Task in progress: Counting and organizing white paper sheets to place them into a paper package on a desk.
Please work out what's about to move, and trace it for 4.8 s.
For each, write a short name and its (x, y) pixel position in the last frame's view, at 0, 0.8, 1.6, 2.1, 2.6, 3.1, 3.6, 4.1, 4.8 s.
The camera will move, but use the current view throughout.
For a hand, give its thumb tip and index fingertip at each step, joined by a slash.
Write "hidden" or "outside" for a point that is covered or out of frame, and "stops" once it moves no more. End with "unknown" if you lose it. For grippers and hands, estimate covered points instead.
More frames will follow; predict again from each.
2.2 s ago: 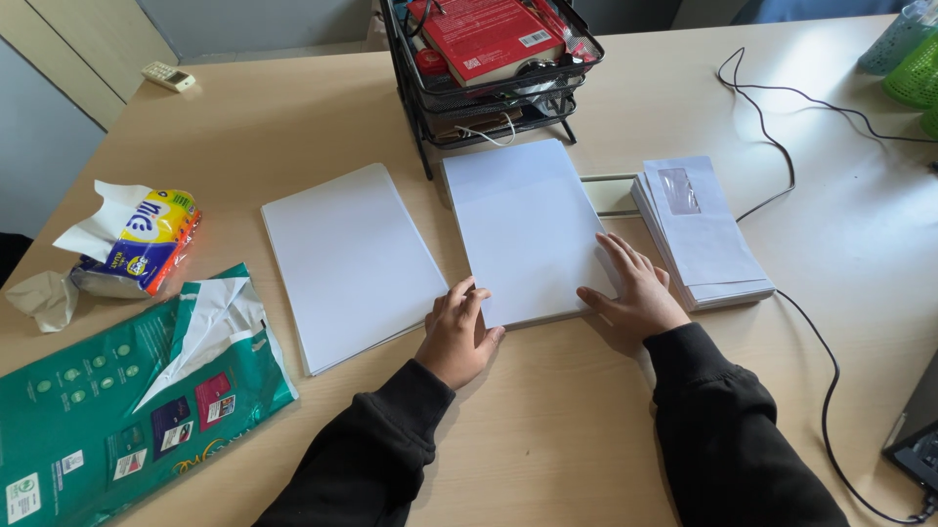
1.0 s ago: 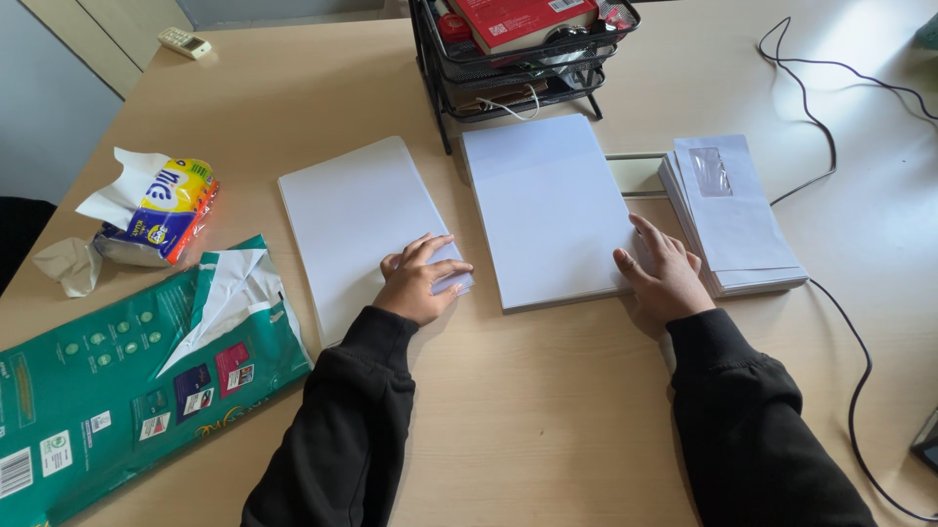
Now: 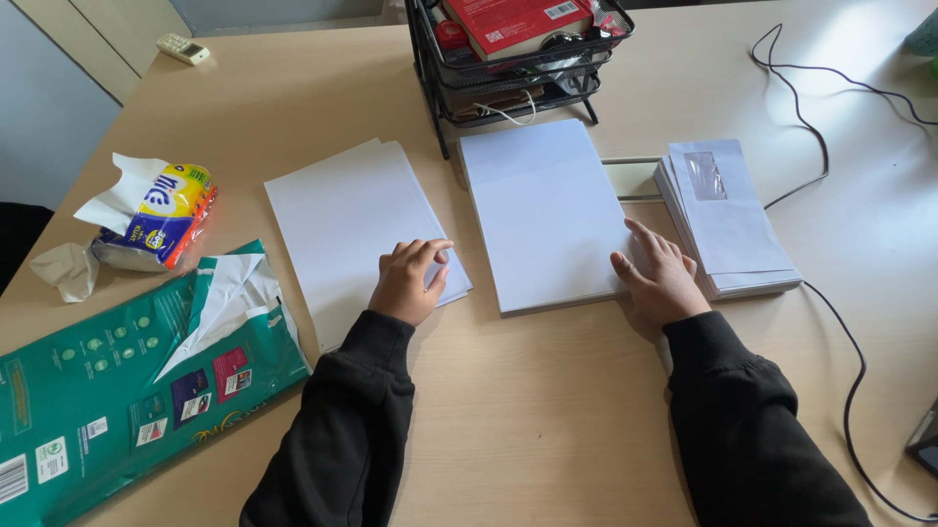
single white paper sheet: (355, 242) (457, 290) (543, 223) (538, 220) hidden hidden hidden hidden hidden
thick bunch of white paper sheets: (544, 214) (544, 214) hidden hidden (541, 222) (544, 225) (544, 223) (545, 230) (531, 281)
left hand: (445, 271)/(448, 248) (546, 360)/(562, 345) (477, 287)/(460, 258) (499, 304)/(482, 266) (498, 237)/(476, 214) (508, 235)/(491, 213) (483, 227)/(472, 214) (490, 241)/(488, 242) (466, 251)/(473, 255)
right hand: (613, 257)/(629, 222) (577, 319)/(531, 282) (622, 244)/(615, 234) (609, 260)/(616, 238) (598, 232)/(630, 199) (599, 223)/(624, 204) (604, 214)/(623, 200) (598, 223)/(602, 229) (593, 296)/(595, 281)

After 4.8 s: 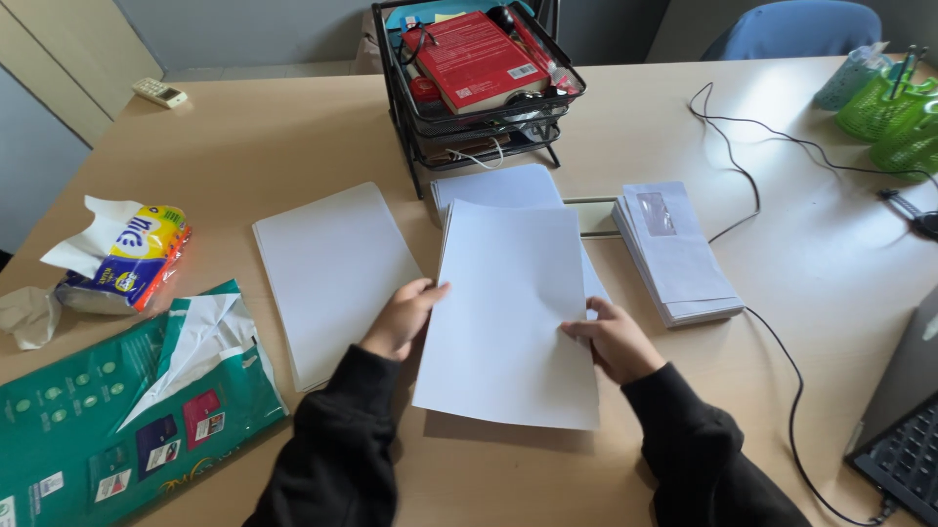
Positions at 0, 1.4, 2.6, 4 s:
thick bunch of white paper sheets: (509, 310) (481, 333) (470, 338) (479, 310)
left hand: (446, 282)/(452, 285) (404, 350)/(391, 329) (399, 346)/(393, 331) (397, 339)/(378, 296)
right hand: (567, 323)/(568, 309) (563, 295)/(580, 267) (480, 286)/(481, 243) (576, 284)/(590, 260)

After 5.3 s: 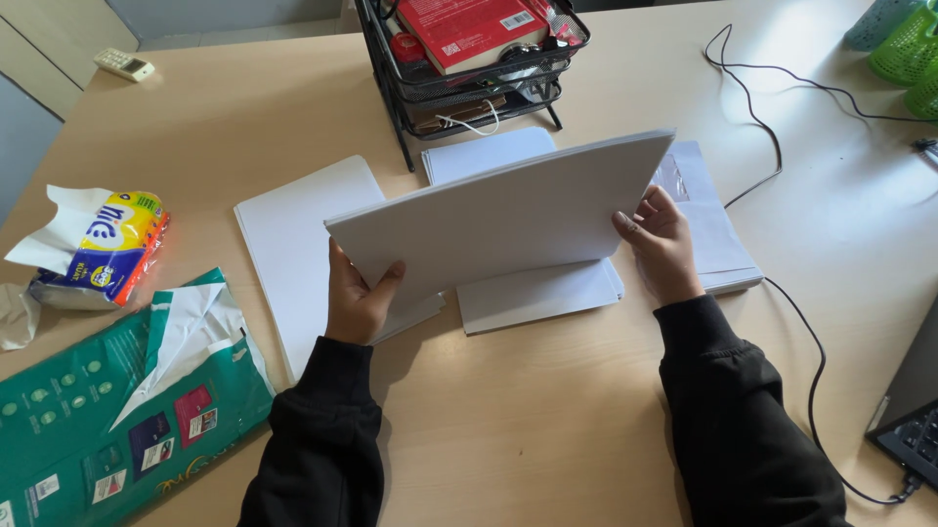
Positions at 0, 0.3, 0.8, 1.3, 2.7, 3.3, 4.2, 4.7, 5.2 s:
thick bunch of white paper sheets: (498, 227) (498, 234) (499, 221) (486, 190) (504, 337) (501, 346) (496, 307) (437, 271) (413, 270)
left hand: (398, 266)/(367, 221) (409, 262)/(371, 225) (412, 256)/(380, 219) (377, 257)/(349, 231) (447, 338)/(439, 309) (453, 344)/(423, 301) (297, 336)/(238, 311) (281, 343)/(231, 320) (259, 358)/(231, 327)
right hand: (617, 216)/(621, 194) (600, 223)/(607, 193) (598, 225)/(604, 193) (674, 241)/(631, 205) (551, 286)/(549, 245) (545, 304)/(547, 259) (544, 311)/(530, 292) (478, 285)/(464, 272) (444, 292)/(429, 279)

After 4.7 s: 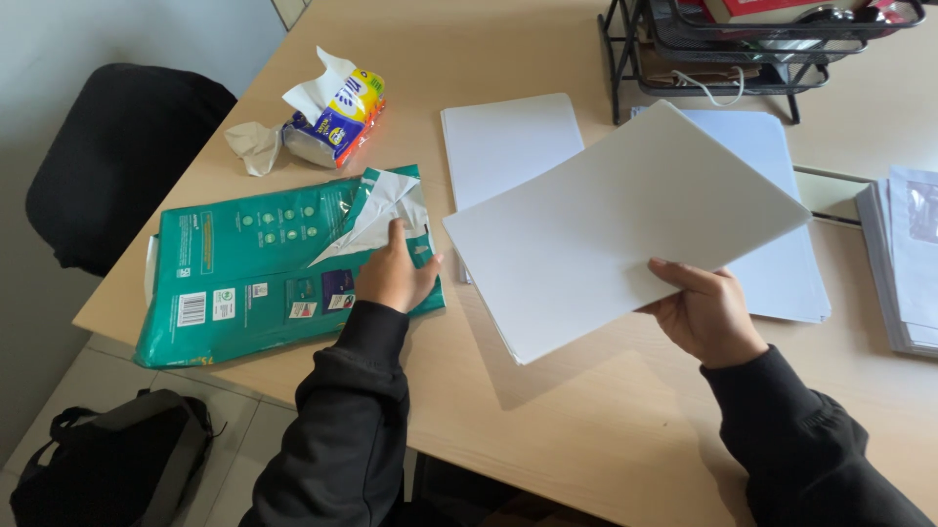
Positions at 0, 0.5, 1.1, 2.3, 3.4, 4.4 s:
thick bunch of white paper sheets: (619, 231) (595, 224) (541, 234) (534, 238) (469, 279) (455, 277)
green paper package: (290, 272) (273, 272) (280, 277) (303, 255) (285, 278) (303, 280)
left hand: (435, 257)/(399, 222) (414, 264)/(399, 228) (383, 294)/(359, 257) (385, 311)/(402, 313) (409, 308)/(416, 314) (196, 262)/(155, 257)
right hand: (663, 258)/(645, 241) (624, 254)/(605, 238) (567, 259)/(553, 243) (543, 285)/(529, 269) (500, 315)/(484, 304) (594, 282)/(596, 260)

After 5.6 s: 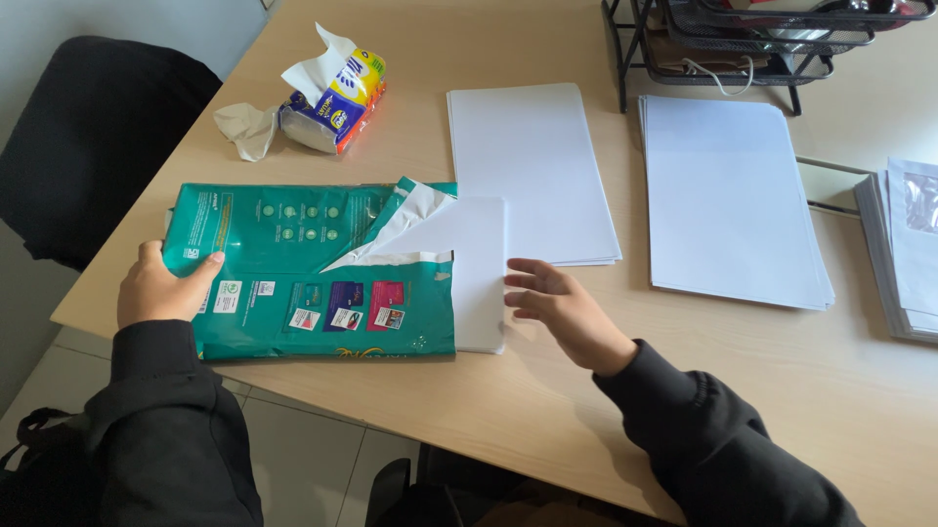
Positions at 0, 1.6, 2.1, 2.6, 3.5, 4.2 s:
green paper package: (308, 272) (326, 288) stops
left hand: (219, 261)/(163, 249) (525, 249)/(529, 211) (630, 249)/(642, 230) (609, 256)/(621, 237) (656, 315)/(644, 262) (656, 299)/(646, 277)

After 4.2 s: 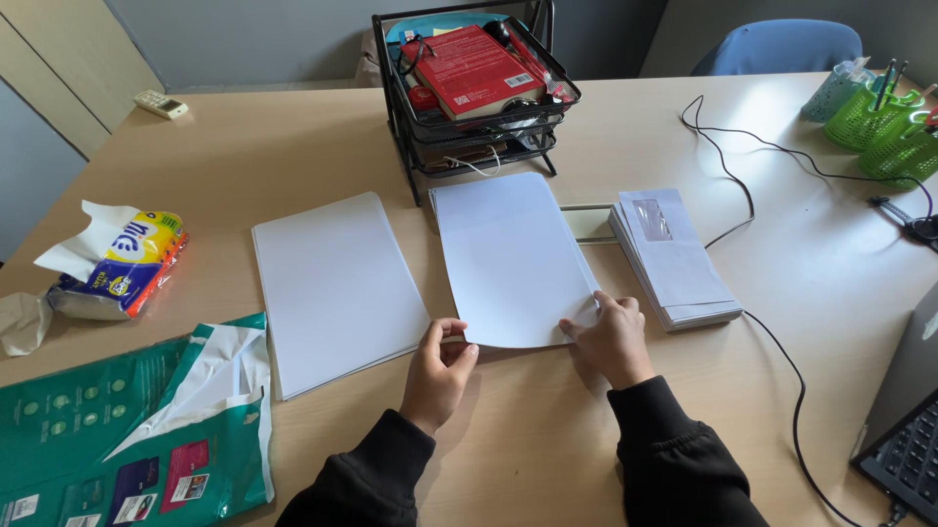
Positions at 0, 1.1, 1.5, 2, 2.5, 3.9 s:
thin bunch of white paper sheets: (510, 259) (496, 305) (494, 315) (497, 344) (488, 336) (499, 337)
left hand: (474, 345)/(466, 327) (449, 340)/(422, 308) (456, 340)/(424, 306) (450, 334)/(435, 313) (443, 331)/(423, 305) (441, 328)/(416, 304)
right hand: (564, 324)/(599, 294) (571, 319)/(567, 309) (559, 343)/(546, 326) (558, 338)/(548, 304) (575, 305)/(603, 283) (572, 319)/(565, 320)

